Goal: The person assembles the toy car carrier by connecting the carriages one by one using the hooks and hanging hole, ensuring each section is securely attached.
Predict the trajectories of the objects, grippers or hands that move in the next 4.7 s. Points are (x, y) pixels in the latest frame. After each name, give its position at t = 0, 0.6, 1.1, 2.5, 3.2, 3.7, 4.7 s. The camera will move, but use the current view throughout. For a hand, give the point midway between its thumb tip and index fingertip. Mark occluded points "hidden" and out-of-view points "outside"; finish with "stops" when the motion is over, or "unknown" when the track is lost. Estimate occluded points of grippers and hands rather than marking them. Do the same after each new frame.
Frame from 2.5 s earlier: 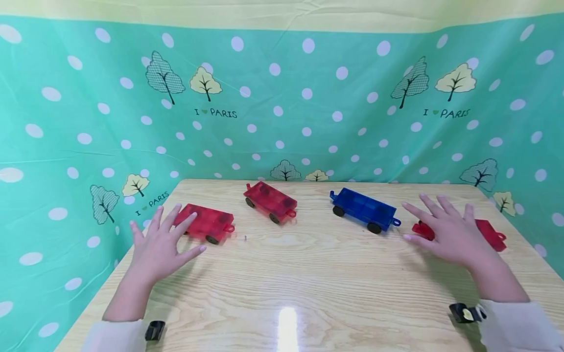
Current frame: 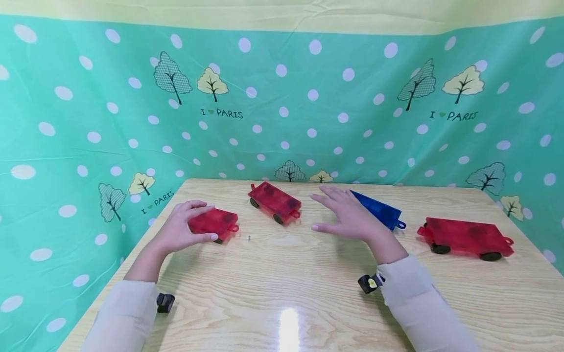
red toy carriage: (275, 202) (275, 202) (275, 202) (272, 203) (276, 207) (277, 211) (275, 224)
right hand: (309, 211) (291, 213) (278, 212) (278, 206) (285, 210) (287, 214) (286, 226)

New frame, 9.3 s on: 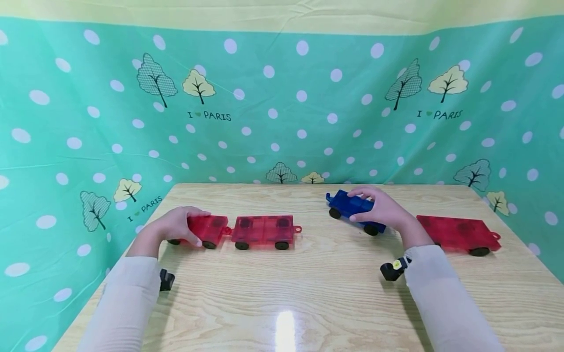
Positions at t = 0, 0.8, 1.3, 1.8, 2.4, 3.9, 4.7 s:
blue toy carriage: (359, 210) (359, 210) (358, 210) (357, 212) (353, 215) (345, 226) (342, 230)
right hand: (349, 207) (350, 207) (352, 208) (351, 211) (349, 215) (339, 230) (337, 234)

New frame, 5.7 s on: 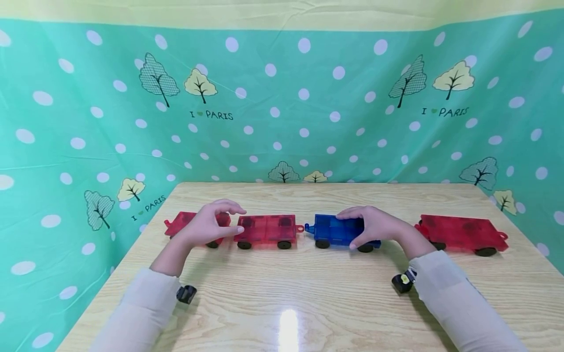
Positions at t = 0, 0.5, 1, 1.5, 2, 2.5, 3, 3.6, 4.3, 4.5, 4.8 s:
blue toy carriage: (345, 230) (345, 230) (344, 230) (344, 230) (343, 230) (342, 230) (340, 231) (336, 233) (334, 235) stops
left hand: (239, 224) (255, 224) (268, 231) (282, 234) (284, 232) (283, 232) (283, 229) (283, 229) (278, 236) stops

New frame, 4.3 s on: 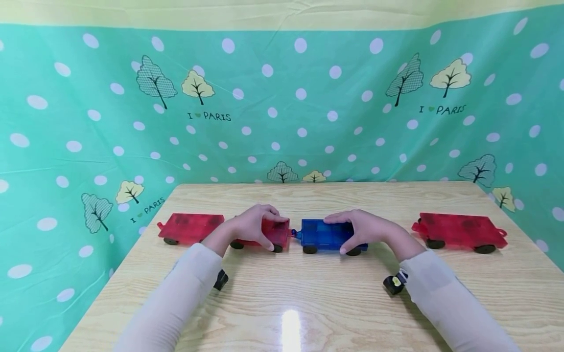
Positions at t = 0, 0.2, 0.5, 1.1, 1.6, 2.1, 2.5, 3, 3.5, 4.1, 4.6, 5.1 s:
right hand: (329, 238) (334, 239) (339, 237) (351, 232) (363, 234) (382, 230) (401, 225) (423, 224) (440, 222) (453, 226) (453, 231) (451, 234)

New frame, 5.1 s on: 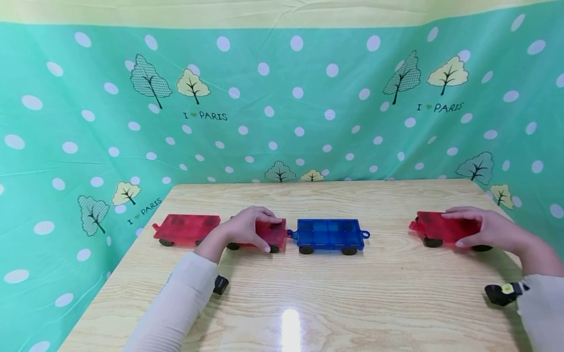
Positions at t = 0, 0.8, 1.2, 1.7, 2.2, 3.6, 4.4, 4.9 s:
red toy carriage: (456, 229) (442, 231) (432, 233) (419, 236) (413, 238) stops
left hand: (273, 237) (273, 237) (273, 237) (273, 236) (273, 237) (309, 234) (338, 236) (343, 234)
right hand: (449, 233) (435, 235) (426, 236) (413, 239) (407, 241) stops

